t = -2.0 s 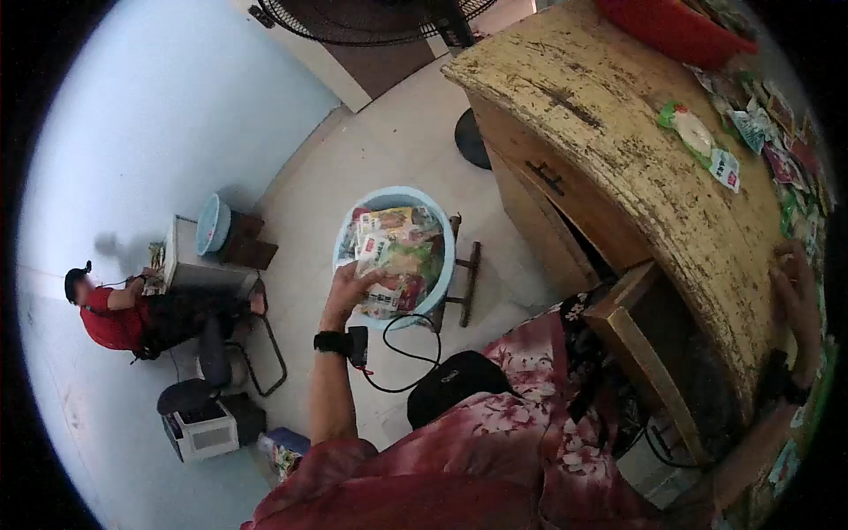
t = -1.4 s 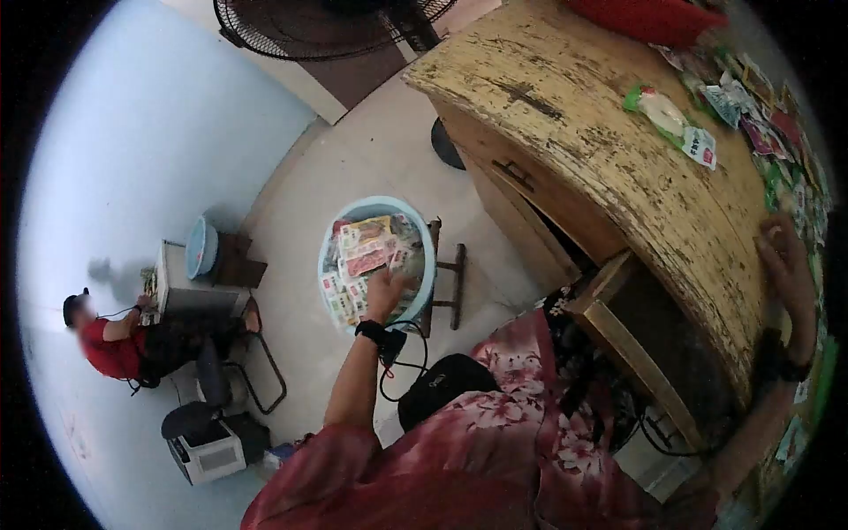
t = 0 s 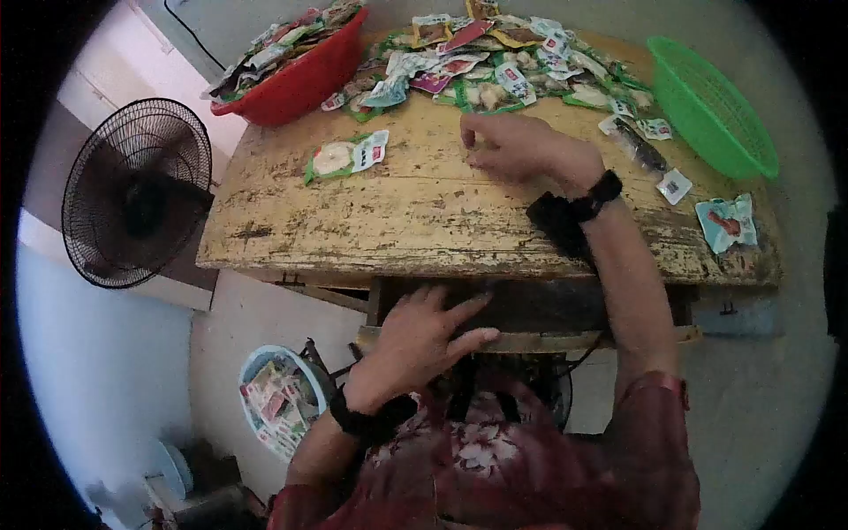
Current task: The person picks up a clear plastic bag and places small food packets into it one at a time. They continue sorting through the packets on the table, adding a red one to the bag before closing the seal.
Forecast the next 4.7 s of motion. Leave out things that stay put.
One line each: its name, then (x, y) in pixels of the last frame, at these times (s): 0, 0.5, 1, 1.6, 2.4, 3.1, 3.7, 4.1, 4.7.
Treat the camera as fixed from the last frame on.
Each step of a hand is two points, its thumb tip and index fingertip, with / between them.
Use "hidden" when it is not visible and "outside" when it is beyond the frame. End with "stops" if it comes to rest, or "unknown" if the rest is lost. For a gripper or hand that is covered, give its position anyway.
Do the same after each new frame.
clear zip bag: (530, 305) (509, 300) (393, 219) (428, 163) (440, 159) (436, 207) (448, 202) (454, 218) (436, 239)
green-edged packet of pale chunks: (493, 91) (493, 91) (493, 91) (493, 91) (493, 91) (493, 91) (490, 90) (463, 36) (282, 171)
left hand: (490, 338)/(478, 298) (465, 324)/(449, 300) (286, 231)/(290, 229) (351, 202)/(356, 206) (382, 169)/(391, 158) (347, 197)/(356, 202) (367, 198)/(366, 190) (378, 211)/(389, 194) (356, 211)/(362, 179)
right hand: (474, 157)/(477, 141) (480, 156)/(480, 142) (486, 166)/(463, 140) (418, 124)/(400, 115) (428, 126)/(471, 119) (453, 165)/(468, 172) (503, 86)/(527, 60) (467, 24)/(473, 27) (276, 142)/(235, 136)

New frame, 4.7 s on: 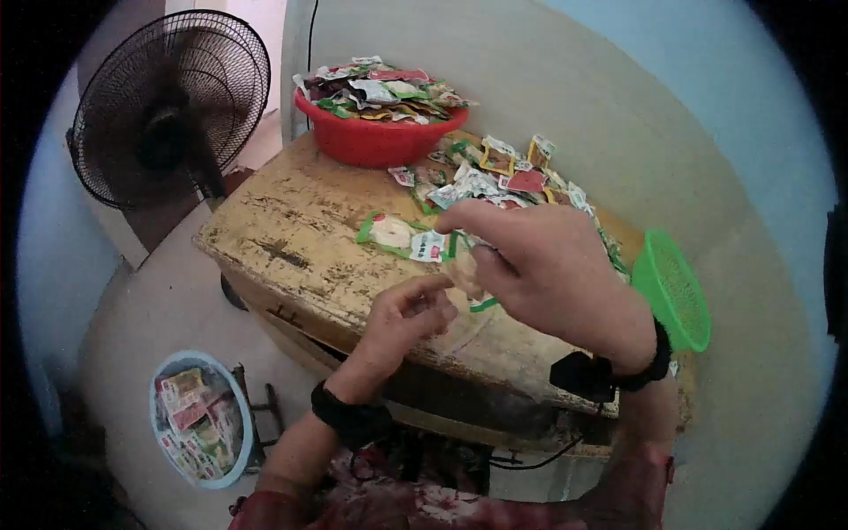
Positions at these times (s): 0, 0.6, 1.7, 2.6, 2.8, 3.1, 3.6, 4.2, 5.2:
clear zip bag: (504, 355) (480, 260) (443, 303) (451, 308) (451, 305) (455, 307) (465, 311) (496, 320) (509, 316)
green-edged packet of pale chunks: (465, 269) hidden (410, 309) (410, 308) (405, 311) (406, 308) (422, 310) (459, 326) (478, 328)
green-edged packet of pale chunks: hidden hidden (567, 230) (544, 235) (536, 273) (548, 319) (561, 327) (564, 360) (511, 297)
left hand: (451, 310)/(451, 281) (482, 274)/(478, 195) (480, 321)/(493, 280) (481, 330)/(493, 293) (479, 327)/(488, 293) (483, 326)/(488, 294) (504, 338)/(505, 316) (557, 358)/(561, 347) (460, 348)/(473, 316)
right hand: (486, 251)/(451, 214) (473, 274)/(474, 235) (542, 287)/(531, 281) (556, 256)/(551, 240) (554, 300)/(545, 282) (566, 336)/(574, 305) (576, 330)/(583, 330) (566, 358)/(572, 347) (534, 306)/(536, 289)

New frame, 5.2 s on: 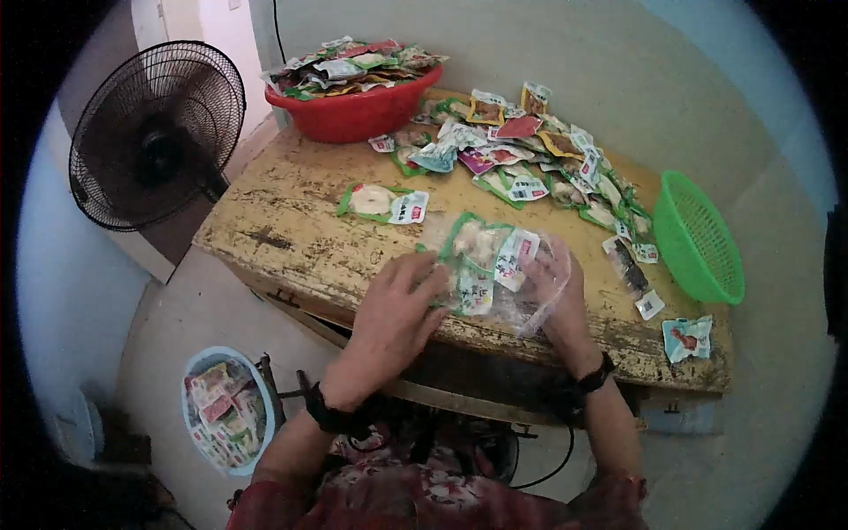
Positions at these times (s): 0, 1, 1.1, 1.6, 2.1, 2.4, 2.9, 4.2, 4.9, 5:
clear zip bag: (493, 272) (505, 275) (508, 277) (510, 278) (505, 283) (497, 283) (497, 289) (459, 254) (505, 273) (508, 272)
green-edged packet of pale chunks: (461, 288) (479, 299) (482, 300) (482, 297) (475, 298) (470, 307) (452, 301) (428, 280) (462, 291) (464, 289)
green-edged packet of pale chunks: (489, 249) (491, 248) (490, 246) (489, 244) (475, 241) (473, 248) (473, 252) (436, 235) (466, 234) (467, 235)
left hand: (439, 311)/(447, 274) (469, 316)/(490, 281) (470, 321)/(485, 276) (483, 336)/(489, 270) (487, 336)/(474, 272) (484, 349)/(487, 279) (448, 322)/(456, 242) (383, 333)/(362, 248) (469, 321)/(465, 250) (469, 322)/(465, 250)
right hand: (523, 257)/(528, 239) (543, 258)/(540, 250) (550, 276)/(544, 270) (544, 316)/(538, 306) (528, 350)/(532, 340) (518, 346)/(524, 337) (550, 299)/(576, 254) (536, 192)/(542, 154) (581, 301)/(579, 284) (584, 295)/(580, 280)

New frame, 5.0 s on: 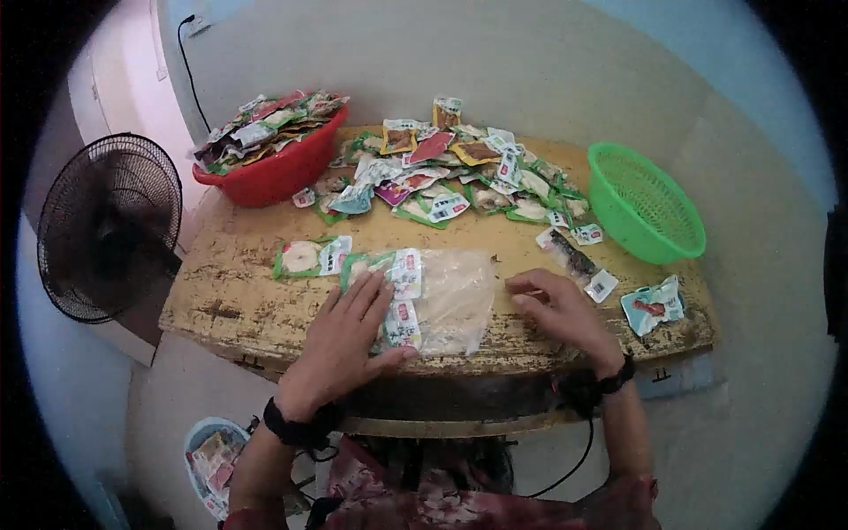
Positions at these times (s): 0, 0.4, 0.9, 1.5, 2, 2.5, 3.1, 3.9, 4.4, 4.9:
clear zip bag: (420, 301) (417, 296) (412, 295) (392, 306) (392, 306) (392, 306) (428, 306) (386, 315) (380, 304) (403, 294)
green-edged packet of pale chunks: (394, 323) (391, 322) (392, 323) (375, 327) (375, 327) (375, 327) (376, 330) (359, 338) (347, 332) (363, 320)
green-edged packet of white chicken strips: (537, 212) (537, 212) (529, 208) (506, 258) (424, 353) (559, 282) (516, 321) (391, 285) (399, 280) (391, 268)
left hand: (406, 352)/(386, 286) (404, 352)/(384, 285) (403, 354)/(381, 287) (392, 335)/(355, 254) (393, 345)/(353, 283) (417, 339)/(383, 278) (476, 344)/(462, 329) (486, 347)/(485, 332) (454, 330)/(450, 318) (451, 326)/(447, 318)
right hand: (518, 299)/(513, 284) (531, 214)/(533, 208) (533, 200)/(535, 182) (525, 253)/(510, 231) (513, 307)/(470, 277) (582, 292)/(582, 282) (531, 322)/(530, 311) (429, 306)/(423, 281) (456, 297)/(450, 278) (437, 293)/(432, 267)

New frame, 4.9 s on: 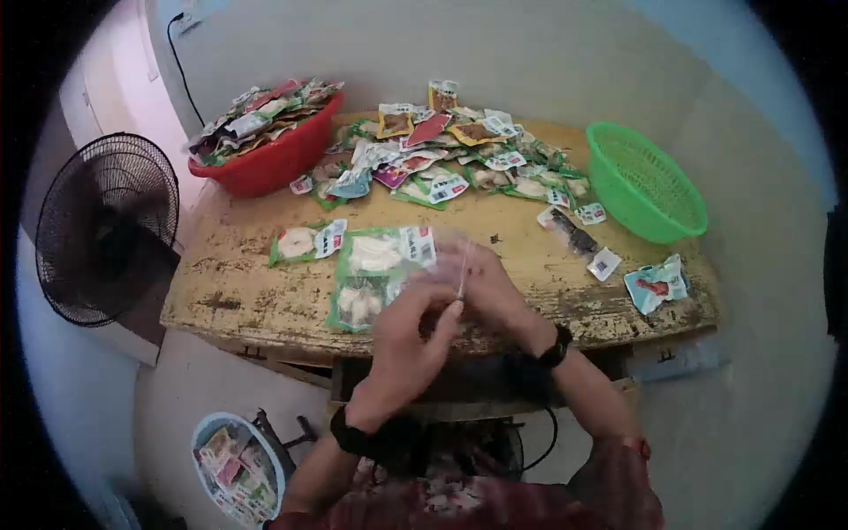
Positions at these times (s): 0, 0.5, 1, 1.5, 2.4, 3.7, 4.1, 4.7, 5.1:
clear zip bag: (400, 276) (400, 272) (386, 272) (374, 272) (396, 285) (382, 295) (367, 298) (375, 298) (364, 296)
green-edged packet of pale chunks: (360, 305) (364, 302) (356, 303) (355, 303) (358, 309) (361, 311) (342, 314) (323, 315) (317, 314)
green-edged packet of white chicken strips: (388, 252) (388, 252) (385, 252) (383, 254) (386, 256) (386, 262) (378, 266) stops
yellow packet of reddish meat: (478, 132) (478, 132) (478, 132) (468, 131) (512, 308) (506, 294) (449, 305) (412, 309) (405, 305)
left hand: (451, 307)/(446, 300) (435, 313)/(429, 310) (437, 321)/(433, 314) (436, 324)/(432, 319) (432, 318)/(428, 317) (466, 329)/(460, 317) (459, 330)/(455, 315) (477, 346)/(474, 330) (455, 339)/(451, 323)
right hand: (435, 275)/(430, 250) (539, 233)/(531, 230) (487, 159)/(493, 130) (478, 146)/(470, 139) (532, 262)/(537, 236) (532, 283)/(538, 275) (481, 308)/(478, 294) (460, 325)/(449, 311) (450, 308)/(445, 306)

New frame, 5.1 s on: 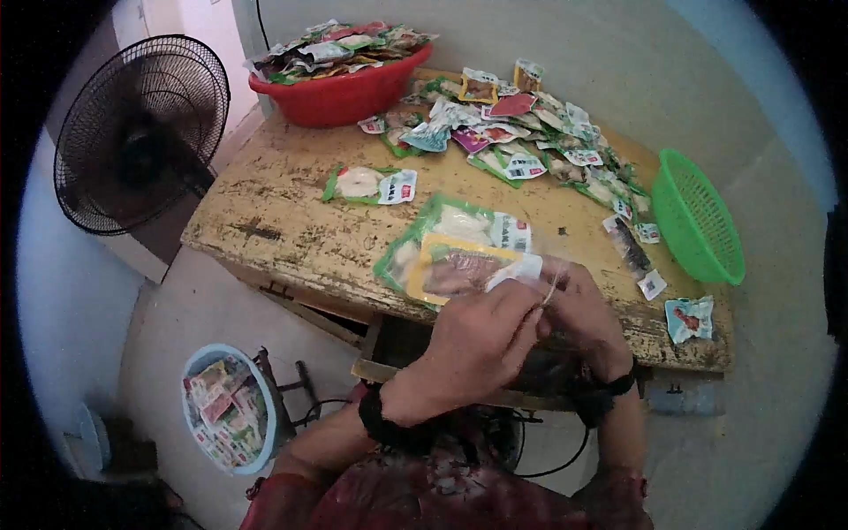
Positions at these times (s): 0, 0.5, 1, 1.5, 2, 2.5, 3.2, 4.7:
clear zip bag: (464, 254) (471, 263) (480, 265) (469, 258) (461, 162) (452, 219) (456, 186) (506, 189)
green-edged packet of white chicken strips: (474, 228) (473, 228) (491, 232) (471, 224) (414, 165) (414, 208) (420, 195) (464, 224)
yellow packet of reddish meat: (473, 273) (448, 277) (443, 287) (441, 285) (484, 198) (473, 213) (490, 205) (514, 228)
left hand: (534, 321)/(537, 305) (559, 332)/(561, 315) (481, 242)/(495, 173) (447, 258)/(452, 187) (441, 190)/(429, 160) (438, 251)/(432, 215) (466, 235)/(448, 203) (421, 117)/(427, 120)
right hand: (524, 288)/(516, 284) (510, 298)/(505, 276) (499, 294)/(496, 267) (530, 267)/(528, 259) (523, 246)/(541, 182) (500, 250)/(500, 198) (543, 231)/(529, 186) (598, 127)/(582, 125)

